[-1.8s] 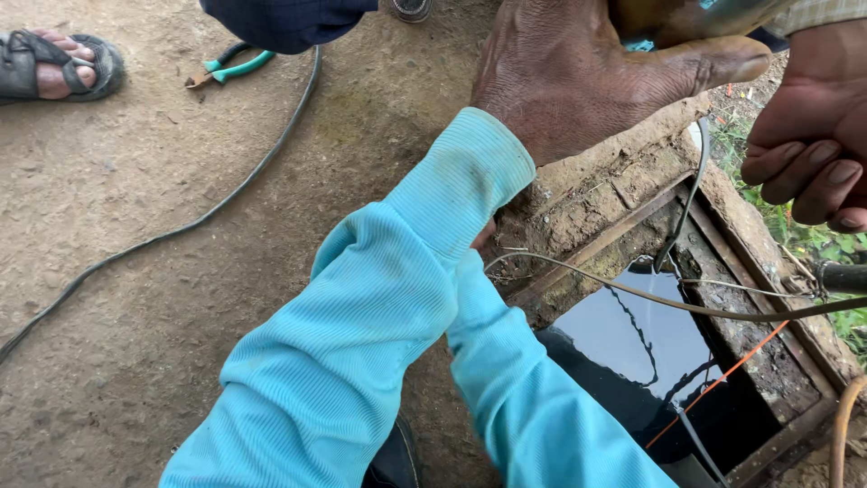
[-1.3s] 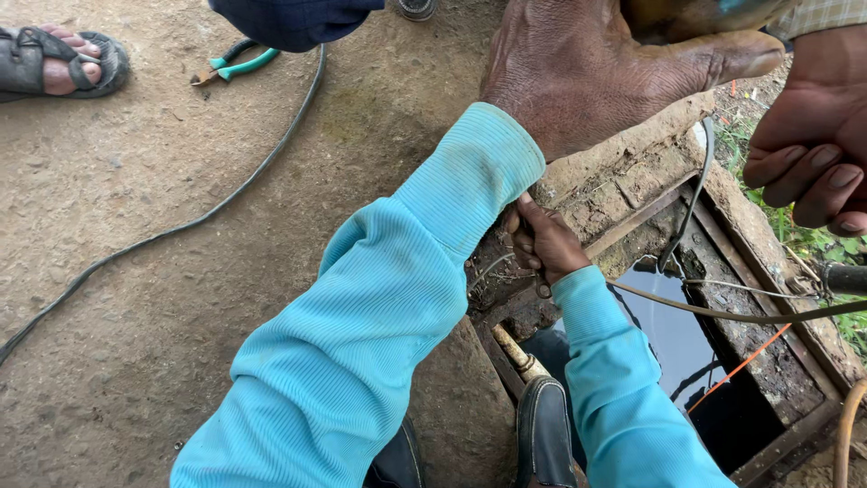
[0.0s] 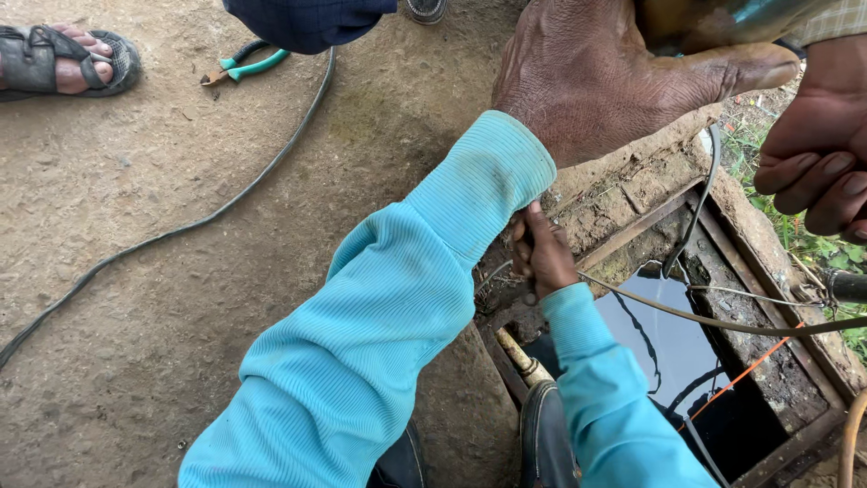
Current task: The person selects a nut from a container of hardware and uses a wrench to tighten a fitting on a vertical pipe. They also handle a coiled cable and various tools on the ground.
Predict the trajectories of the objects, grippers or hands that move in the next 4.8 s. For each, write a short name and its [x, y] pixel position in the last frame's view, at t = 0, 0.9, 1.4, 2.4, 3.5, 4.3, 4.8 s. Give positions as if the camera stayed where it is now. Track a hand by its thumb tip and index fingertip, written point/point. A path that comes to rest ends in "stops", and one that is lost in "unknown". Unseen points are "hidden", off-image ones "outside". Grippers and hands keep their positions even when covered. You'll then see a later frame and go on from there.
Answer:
right hand: [772, 196]/[801, 164] [785, 196]/[808, 161] [774, 186]/[803, 165] [770, 192]/[795, 162] [662, 202]/[678, 202] [713, 201]/[737, 182] [541, 210]/[530, 246]

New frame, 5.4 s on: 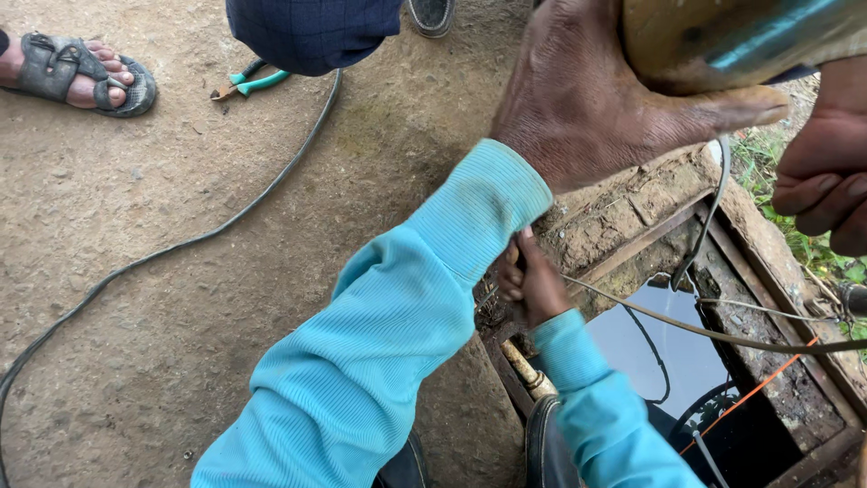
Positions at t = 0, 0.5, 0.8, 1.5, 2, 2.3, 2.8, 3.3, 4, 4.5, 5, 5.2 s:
small metal wrench: [522, 252] [532, 239] [537, 232] [536, 233] [535, 234] [534, 234] hidden hidden [541, 239] hidden hidden hidden
left hand: [758, 133]/outside [754, 118]/outside [745, 120]/outside [741, 113]/outside [745, 109]/outside [738, 109]/outside [733, 118]/outside [738, 112]/outside [747, 111]/outside [752, 111]/outside [755, 103]/outside [745, 113]/outside
right hand: [522, 234]/[524, 263] [506, 219]/[490, 249] [555, 230]/[555, 261] [600, 175]/[631, 187] [641, 141]/[670, 153] [536, 235]/[535, 272] [636, 135]/[669, 143] [539, 212]/[536, 252] [549, 232]/[562, 269] [571, 211]/[575, 238] [528, 208]/[498, 232] [535, 248]/[521, 277]

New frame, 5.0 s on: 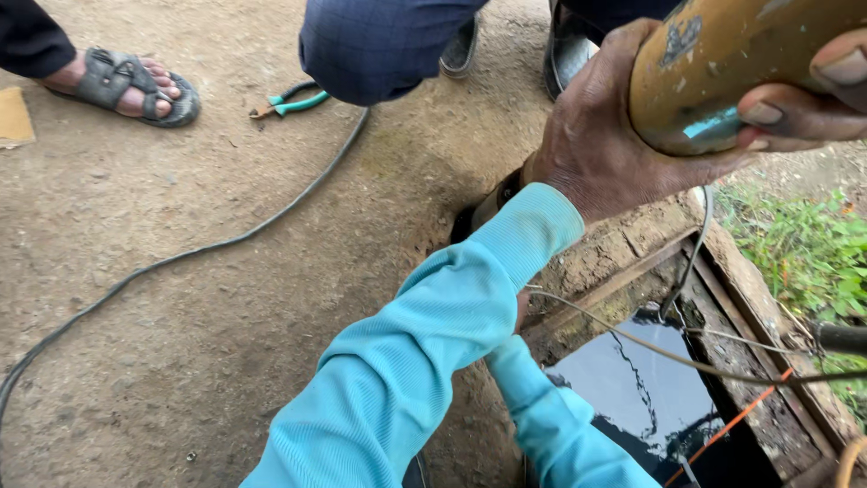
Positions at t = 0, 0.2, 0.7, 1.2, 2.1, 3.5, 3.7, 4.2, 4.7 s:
left hand: [748, 155]/[680, 28] [740, 162]/[679, 38] [747, 167]/[682, 36] [740, 167]/[668, 49] [745, 165]/[681, 43] [726, 161]/[668, 33] [733, 170]/[673, 34] [721, 168]/[656, 45] [734, 171]/[683, 36]
right hand: [538, 235]/[508, 256] [539, 274]/[524, 300] [552, 266]/[560, 298] [580, 195]/[578, 222] [546, 267]/[551, 297] [544, 260]/[551, 292] [544, 275]/[542, 302] [674, 116]/[653, 144] [527, 271]/[504, 281]

